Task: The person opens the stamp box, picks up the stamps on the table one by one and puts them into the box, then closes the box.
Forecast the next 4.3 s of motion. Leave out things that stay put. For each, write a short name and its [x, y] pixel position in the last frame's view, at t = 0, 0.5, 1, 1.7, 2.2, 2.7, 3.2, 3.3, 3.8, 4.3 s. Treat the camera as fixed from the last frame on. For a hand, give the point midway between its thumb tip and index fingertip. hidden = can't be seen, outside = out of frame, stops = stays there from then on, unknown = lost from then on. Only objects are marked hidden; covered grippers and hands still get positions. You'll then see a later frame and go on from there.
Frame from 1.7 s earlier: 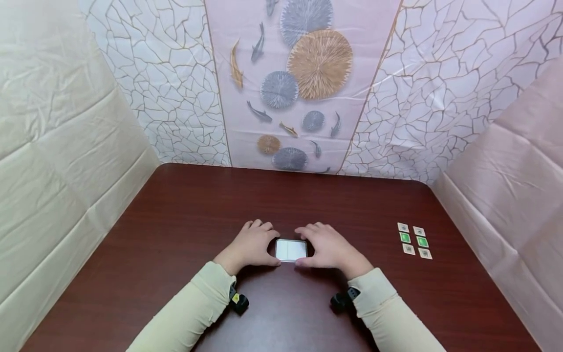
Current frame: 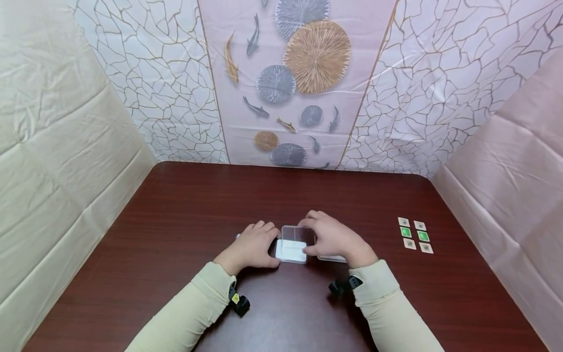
clear plastic lid: [297, 238] [298, 209] [293, 209] stops
white stamp box base: [332, 258] [332, 258] [332, 258] [332, 258] [332, 258] [335, 249] stops
left hand: [285, 250] [285, 250] [284, 250] [287, 246] [312, 246] [327, 252] stops
right hand: [306, 238] [305, 210] [299, 208] [318, 215] [339, 248] [340, 251] [340, 252] [340, 252] [340, 252] [345, 253]

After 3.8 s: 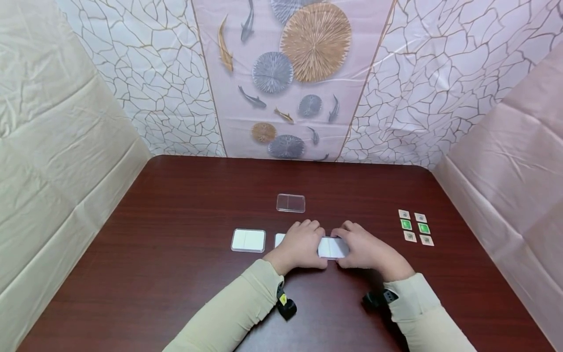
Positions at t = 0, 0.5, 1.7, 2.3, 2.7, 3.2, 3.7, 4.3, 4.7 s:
clear plastic lid: [333, 247] [336, 247] [337, 246] [347, 222] [336, 209] [332, 206] stops
right hand: [340, 247] [344, 248] [344, 249] [354, 226] [344, 212] [340, 206] [339, 205] [356, 205] [358, 206]

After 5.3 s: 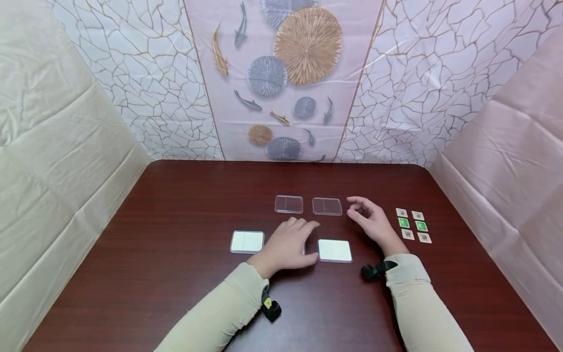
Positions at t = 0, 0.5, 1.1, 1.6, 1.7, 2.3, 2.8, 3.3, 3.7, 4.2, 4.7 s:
clear plastic lid: [247, 242] [247, 242] [250, 242] [250, 242] [249, 241] [256, 218] [251, 205] stops
left hand: [321, 238] [268, 234] [258, 242] [254, 243] [251, 243] [241, 242] [241, 242] [241, 242] [240, 242] [246, 240] [283, 235]
right hand: [352, 204] [307, 210] [263, 237] [259, 244] [260, 244] [270, 221] [264, 205] [264, 202] [263, 200] [289, 191] [359, 194]

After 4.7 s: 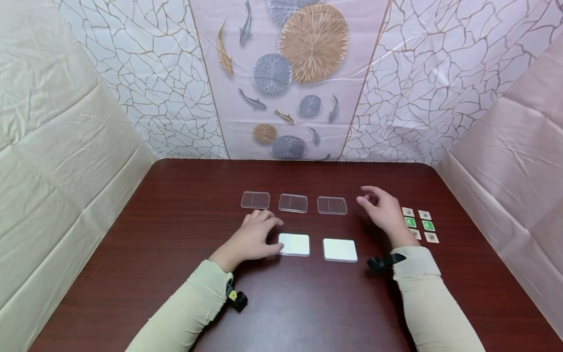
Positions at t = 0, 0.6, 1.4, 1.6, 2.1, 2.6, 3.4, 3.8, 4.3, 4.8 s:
beige postage stamp: [408, 212] [408, 212] [401, 211] [401, 210] [400, 210] [402, 211] [354, 224] [335, 242] [332, 246] [330, 247]
left hand: [287, 234] [323, 240] [331, 248] stops
right hand: [365, 193] [414, 204] [407, 209] [406, 210] [407, 213] [407, 205] [360, 220] [341, 237] [334, 244] [332, 245]

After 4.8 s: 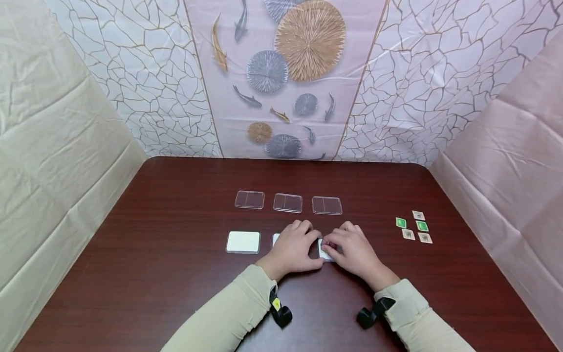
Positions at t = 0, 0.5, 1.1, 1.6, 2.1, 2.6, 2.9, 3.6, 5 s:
beige postage stamp: [419, 215] [419, 215] [418, 215] [418, 215] [420, 215] [419, 212] [405, 212] [353, 234] [339, 247]
right hand: [327, 246] [349, 226] [420, 207] [422, 210] [424, 210] [426, 205] [411, 206] [360, 230] [346, 242]

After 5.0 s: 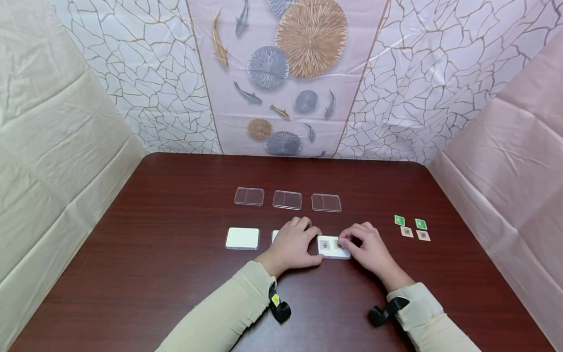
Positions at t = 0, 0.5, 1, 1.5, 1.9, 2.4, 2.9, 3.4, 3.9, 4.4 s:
clear plastic lid: [326, 202] [326, 202] [326, 202] [328, 205] [332, 214] [335, 231] [332, 239] stops
right hand: [345, 239] [350, 221] [339, 202] [339, 204] [343, 214] [346, 230] [344, 239] stops

